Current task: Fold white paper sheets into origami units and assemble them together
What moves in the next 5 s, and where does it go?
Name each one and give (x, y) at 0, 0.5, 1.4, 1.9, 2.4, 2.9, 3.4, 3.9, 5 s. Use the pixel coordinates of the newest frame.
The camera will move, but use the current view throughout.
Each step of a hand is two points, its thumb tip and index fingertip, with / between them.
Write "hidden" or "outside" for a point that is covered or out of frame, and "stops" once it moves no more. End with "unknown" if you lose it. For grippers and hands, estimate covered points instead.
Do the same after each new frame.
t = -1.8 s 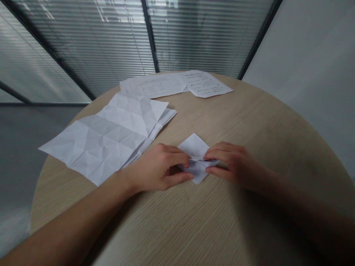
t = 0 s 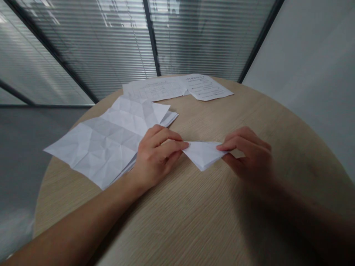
small white origami boat: (202, 154) (199, 160) (198, 160) (200, 159) (198, 164) (199, 163) (201, 144) (201, 147) (208, 155)
left hand: (182, 146)/(188, 149) (191, 166)/(191, 167) (194, 163)/(191, 154) (194, 162)/(195, 145) (173, 153)/(179, 158) (202, 181)/(189, 161) (197, 159)/(188, 150) (192, 150)/(194, 144) (196, 163)/(204, 145)
right hand: (221, 147)/(217, 154) (211, 163)/(208, 161) (204, 154)/(201, 150) (212, 156)/(206, 145) (217, 154)/(210, 159) (203, 169)/(200, 152) (202, 151)/(208, 155) (197, 158)/(195, 147) (203, 156)/(202, 146)

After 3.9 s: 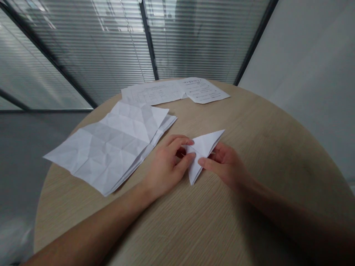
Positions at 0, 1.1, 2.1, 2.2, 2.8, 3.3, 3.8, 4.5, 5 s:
small white origami boat: (201, 150) (208, 157) (195, 164) (195, 164) (196, 165) (196, 164) (200, 159) (198, 162) (196, 168)
left hand: (192, 153)/(194, 147) (196, 166)/(203, 147) (188, 165)/(183, 167) (188, 160)/(180, 166) (186, 160)/(195, 151) (189, 161)/(192, 146) (189, 162)/(191, 166) (192, 167)/(194, 161) (186, 168)/(185, 172)
right hand: (197, 161)/(195, 150) (203, 159)/(201, 149) (206, 164)/(205, 165) (205, 160)/(206, 165) (205, 160)/(200, 153) (207, 157)/(204, 154) (212, 156)/(204, 157) (206, 159)/(204, 154) (208, 163)/(203, 168)

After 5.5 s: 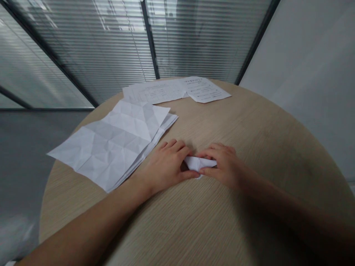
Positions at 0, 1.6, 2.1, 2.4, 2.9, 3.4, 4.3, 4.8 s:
small white origami boat: (199, 164) (200, 150) (196, 156) (196, 148) (195, 152) (199, 149) (200, 150) (200, 154)
left hand: (198, 175)/(190, 159) (203, 169)/(196, 154) (193, 160)/(191, 152) (192, 153)/(195, 149) (195, 156)/(191, 160) (193, 152)/(197, 152) (196, 154)/(193, 150) (196, 156)/(197, 159)
right hand: (200, 168)/(197, 159) (197, 157)/(201, 151) (200, 158)/(201, 150) (204, 152)/(201, 152) (199, 155)/(200, 158) (201, 156)/(202, 150) (201, 154)/(195, 151) (198, 159)/(196, 157)

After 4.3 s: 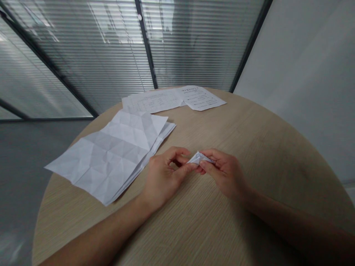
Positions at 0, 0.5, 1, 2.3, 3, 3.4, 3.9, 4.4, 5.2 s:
small white origami boat: (199, 159) (200, 163) (199, 164) (197, 164) (197, 159) (199, 160) (198, 158) (232, 127) (246, 130)
creased white paper sheet: (109, 152) (109, 152) (109, 152) (109, 152) (109, 152) (109, 152) (109, 152) (109, 152) (104, 146)
left hand: (194, 163)/(192, 159) (195, 165)/(196, 167) (197, 167)/(196, 172) (193, 167)/(190, 169) (169, 158)/(171, 163) (174, 162)/(176, 167) (176, 159)/(174, 168) (167, 150)/(164, 154) (148, 145)/(142, 148)
right hand: (200, 163)/(194, 159) (197, 168)/(195, 166) (199, 168)/(198, 170) (203, 164)/(205, 167) (224, 157)/(224, 161) (218, 159)/(220, 162) (214, 164)/(221, 165) (249, 133)/(251, 136) (259, 128)/(264, 126)

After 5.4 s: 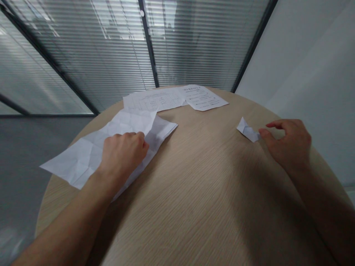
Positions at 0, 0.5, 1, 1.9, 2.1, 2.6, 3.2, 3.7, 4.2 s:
creased white paper sheet: (101, 146) (197, 140) (218, 196) (205, 158) (208, 154) (199, 153) (202, 168) (201, 170) (201, 173)
left hand: (141, 141)/(137, 148) (179, 168)/(173, 177) (172, 175)/(172, 190) unknown
right hand: (263, 130)/(268, 128) (269, 125)/(273, 123) (244, 141)/(243, 134) (251, 197)/(227, 166) (236, 170)/(224, 155) (216, 167)/(207, 152) (202, 202)/(194, 184) (206, 200)/(197, 165) (211, 207)/(203, 178)

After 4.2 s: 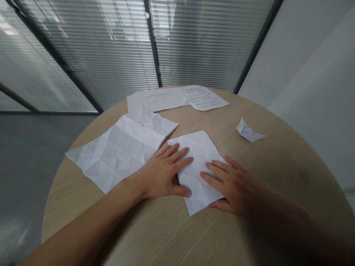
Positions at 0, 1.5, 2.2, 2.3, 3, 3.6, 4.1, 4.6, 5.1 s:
creased white paper sheet: (198, 168) (196, 157) (197, 156) (198, 156) (197, 154) (198, 152) (203, 151) (198, 135) (197, 154)
left hand: (190, 199)/(191, 159) (180, 163)/(185, 148) (187, 172)/(180, 142) (186, 173)/(180, 138) (196, 176)/(198, 175) (194, 175)/(190, 174) (189, 167)/(189, 168) (185, 149)/(181, 155) (194, 189)/(199, 165)
right hand: (208, 203)/(201, 175) (214, 161)/(202, 146) (214, 169)/(205, 150) (214, 170)/(210, 142) (221, 164)/(205, 157) (223, 169)/(214, 170) (228, 157)/(227, 155) (224, 149)/(228, 126) (215, 167)/(212, 149)

